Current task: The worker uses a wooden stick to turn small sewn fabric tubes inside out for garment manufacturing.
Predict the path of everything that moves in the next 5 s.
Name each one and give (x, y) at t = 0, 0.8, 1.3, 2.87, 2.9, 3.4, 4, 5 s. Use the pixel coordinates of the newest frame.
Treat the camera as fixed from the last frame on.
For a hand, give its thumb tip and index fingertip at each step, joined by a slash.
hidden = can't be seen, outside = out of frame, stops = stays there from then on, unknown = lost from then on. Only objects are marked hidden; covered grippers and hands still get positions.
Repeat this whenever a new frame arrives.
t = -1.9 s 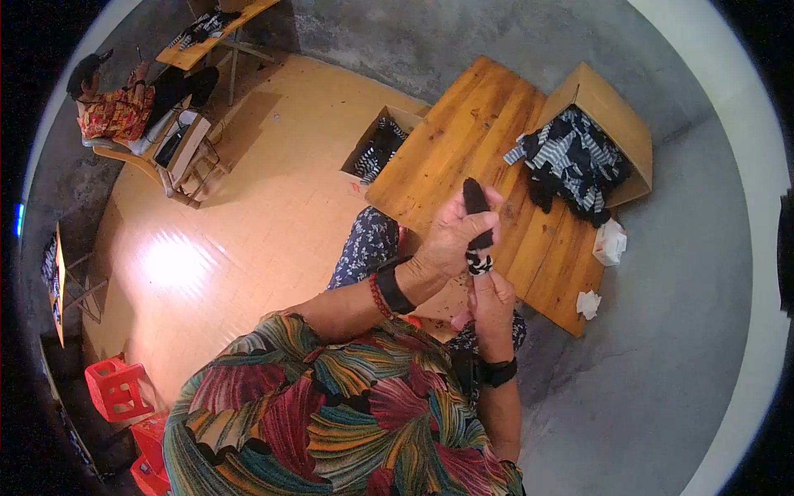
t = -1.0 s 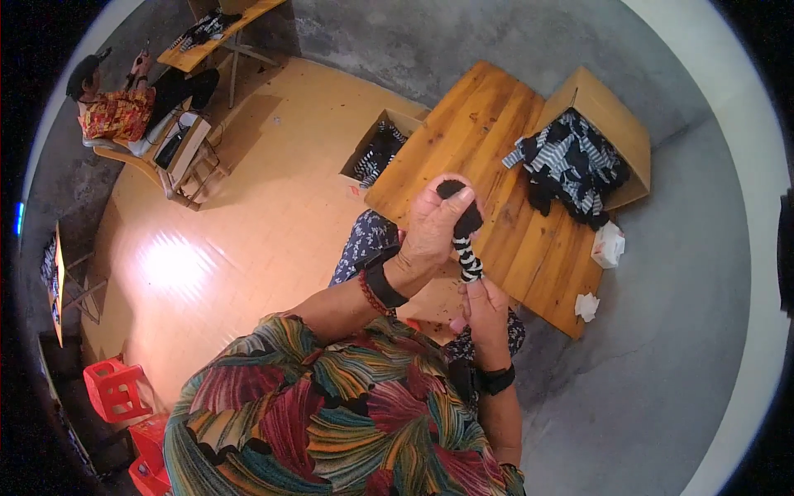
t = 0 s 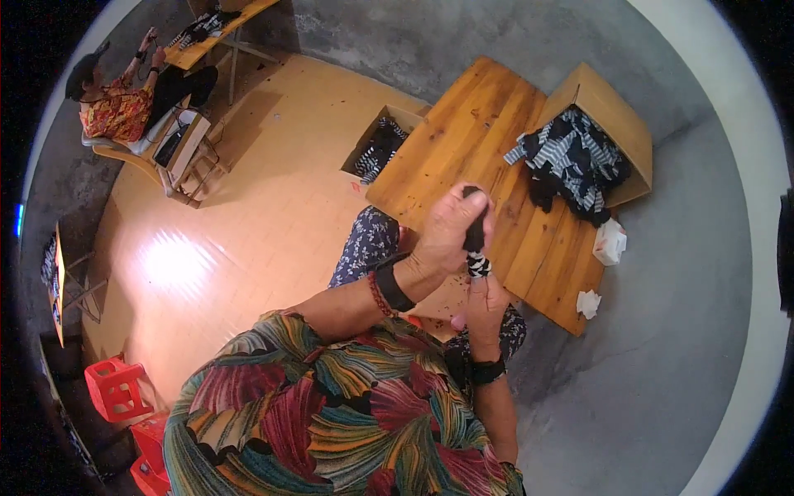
striped fabric tube with black foot: (475, 234) (473, 233) (468, 231) (475, 227) (475, 228) (489, 242) (478, 239) (490, 245)
dark stick with gold band: hidden hidden hidden hidden hidden hidden (471, 295) (486, 314)
left hand: (478, 194)/(483, 204) (469, 188)/(483, 203) (476, 189)/(485, 201) (479, 181)/(483, 191) (474, 177)/(480, 186) (503, 220)/(505, 223) (494, 202)/(492, 218) (467, 203)/(500, 166)
right hand: (476, 276)/(469, 281) (476, 277)/(465, 291) (478, 276)/(466, 290) (476, 272)/(466, 290) (477, 271)/(467, 290) (477, 277)/(466, 296) (477, 277)/(462, 295) (489, 295)/(482, 316)

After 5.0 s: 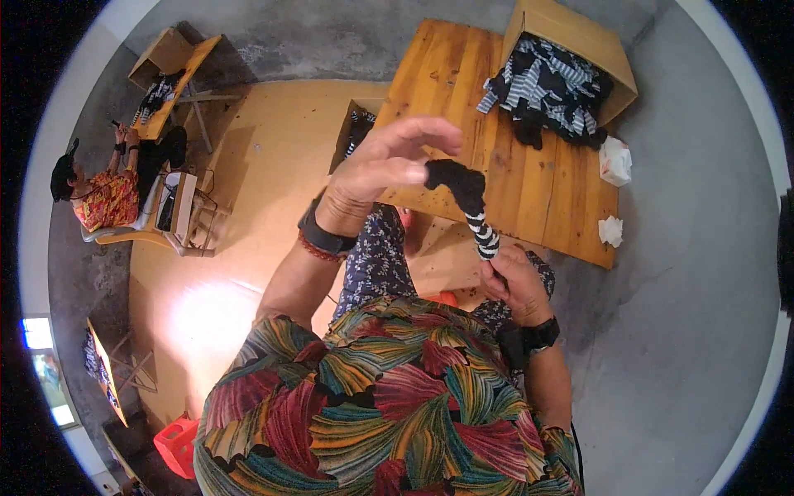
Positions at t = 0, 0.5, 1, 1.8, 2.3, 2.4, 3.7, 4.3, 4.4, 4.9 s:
dark stick with gold band: (496, 273) (485, 268) (491, 261) (480, 261) hidden hidden hidden hidden hidden hidden
left hand: (416, 167)/(446, 118) (480, 185)/(493, 188) (455, 173)/(465, 159) (477, 171)/(473, 168) (473, 162)/(477, 171) (480, 166)/(483, 173) (455, 160)/(464, 167) (470, 168)/(487, 187) (472, 174)/(483, 189) (466, 151)/(475, 159)
right hand: (494, 252)/(492, 276) (485, 244)/(484, 271) (490, 241)/(488, 266) (480, 238)/(481, 269) (512, 236)/(508, 261) (509, 237)/(505, 261) (485, 239)/(485, 262) (487, 245)/(488, 269) (486, 246)/(484, 269) (504, 240)/(510, 256)

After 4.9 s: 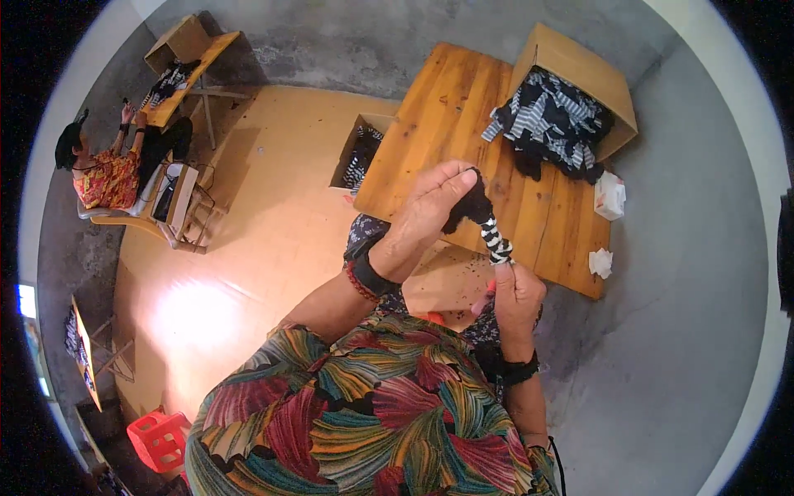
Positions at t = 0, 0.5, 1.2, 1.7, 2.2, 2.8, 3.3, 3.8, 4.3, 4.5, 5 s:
striped fabric tube with black foot: (480, 213) (483, 232) (469, 220) (467, 223) (470, 229) (468, 205) (466, 212) (465, 218) (476, 223) (468, 224) (475, 206)
dark stick with gold band: hidden hidden (456, 307) (465, 301) (473, 295) hidden hidden hidden hidden (469, 291) hidden
left hand: (473, 176)/(481, 185) (487, 205)/(485, 210) (463, 184)/(473, 197) (460, 188)/(470, 188) (475, 194)/(473, 194) (457, 174)/(462, 175) (460, 186)/(467, 187) (463, 187)/(476, 190) (480, 192)/(488, 199) (478, 200)/(486, 203) (467, 169)/(473, 186)
right hand: (500, 264)/(504, 280) (494, 270)/(488, 293) (463, 265)/(460, 294) (487, 270)/(484, 290) (468, 269)/(470, 296) (491, 249)/(496, 264) (484, 254)/(486, 272) (474, 260)/(476, 285) (482, 260)/(482, 284) (463, 268)/(467, 293) (505, 246)/(513, 266)

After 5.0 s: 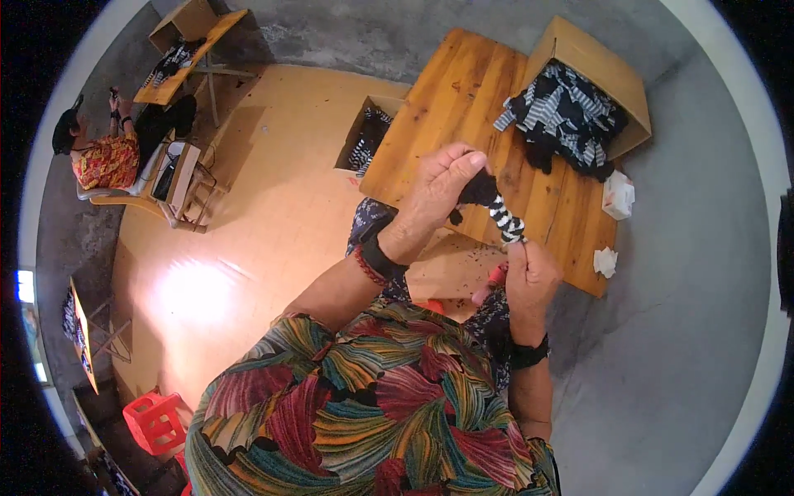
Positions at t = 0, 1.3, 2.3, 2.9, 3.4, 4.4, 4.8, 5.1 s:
striped fabric tube with black foot: (488, 198) (459, 215) (471, 244) (480, 261) (475, 254) (463, 252) (383, 158) (364, 124)
dark stick with gold band: hidden (580, 251) (516, 249) (525, 219) (524, 228) (517, 206) (521, 188) (557, 178)
left hand: (482, 160)/(487, 178) (475, 188)/(472, 193) (470, 197)/(470, 207) (471, 235)/(480, 232) (446, 221)/(449, 211) (453, 269)/(454, 275) (386, 159)/(388, 159) (340, 131)/(337, 129)
right hand: (515, 241)/(521, 261) (554, 260)/(554, 260) (513, 277)/(511, 272) (491, 249)/(491, 242) (497, 241)/(500, 240) (497, 220)/(492, 222) (510, 196)/(506, 199) (545, 176)/(546, 177)

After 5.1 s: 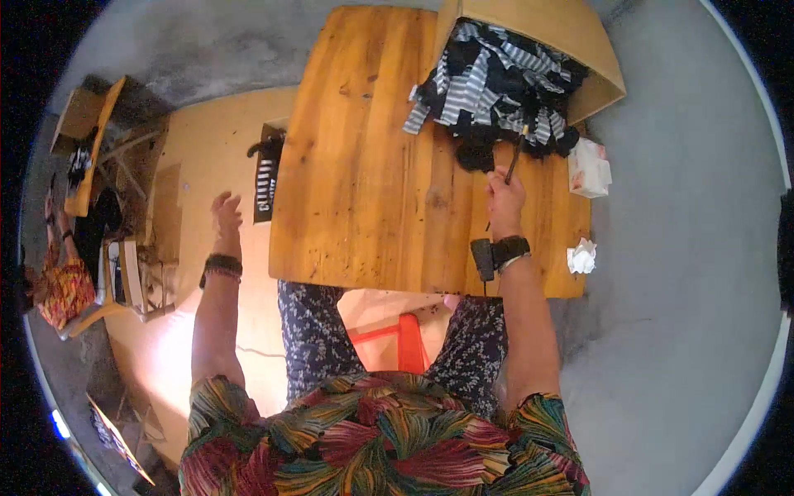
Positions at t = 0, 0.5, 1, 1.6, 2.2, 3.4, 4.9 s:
dark stick with gold band: (510, 171) (499, 175) (548, 185) (540, 114) (523, 174) (438, 291) (404, 295)
inside-out striped fabric tube with black foot: (476, 150) (479, 153) (452, 251) stops
bunch of striped fabric tubes: (496, 89) (496, 89) (496, 89) (500, 91) (486, 152) (472, 163) (472, 163)
inside-out striped fabric tube with black foot: hidden hidden hidden hidden hidden (417, 309) (389, 334)
left hand: (241, 193)/(240, 189) (263, 224)/(263, 215) (418, 221)/(415, 193) (458, 98)/(439, 84) (439, 199)/(439, 178) (406, 290)/(414, 280) (382, 336)/(397, 325)
right hand: (494, 173)/(496, 173) (477, 169)/(481, 175) (530, 189)/(535, 194) (516, 117)/(518, 128) (500, 205)/(504, 195) (431, 317)/(433, 312) (393, 324)/(390, 321)

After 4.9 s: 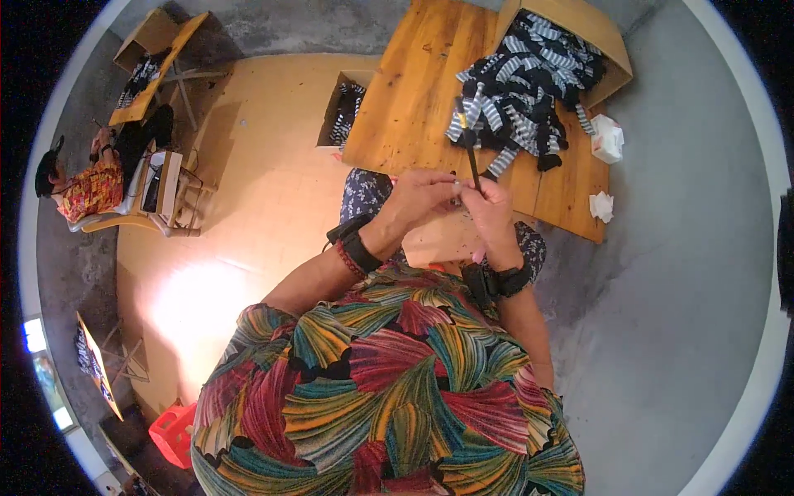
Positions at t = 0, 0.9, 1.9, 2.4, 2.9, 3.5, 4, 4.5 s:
dark stick with gold band: (473, 161) (461, 167) (461, 173) (459, 176) (438, 179) (457, 180) (452, 176) (455, 155)
inside-out striped fabric tube with black foot: (457, 195) (445, 192) (443, 194) (443, 191) (440, 193) (438, 203) (444, 199) (448, 181)
left hand: (457, 183)/(464, 187) (437, 183)/(436, 193) (440, 195)/(442, 197) (442, 194)/(447, 194) (437, 193)/(438, 193) (435, 202)/(430, 198) (442, 202)/(450, 202) (443, 185)/(447, 179)
right hand: (460, 187)/(456, 188) (450, 191)/(452, 199) (454, 199)/(450, 204) (445, 201)/(450, 206) (453, 195)/(459, 196) (453, 206)/(447, 205) (444, 204)/(444, 208) (458, 183)/(453, 183)

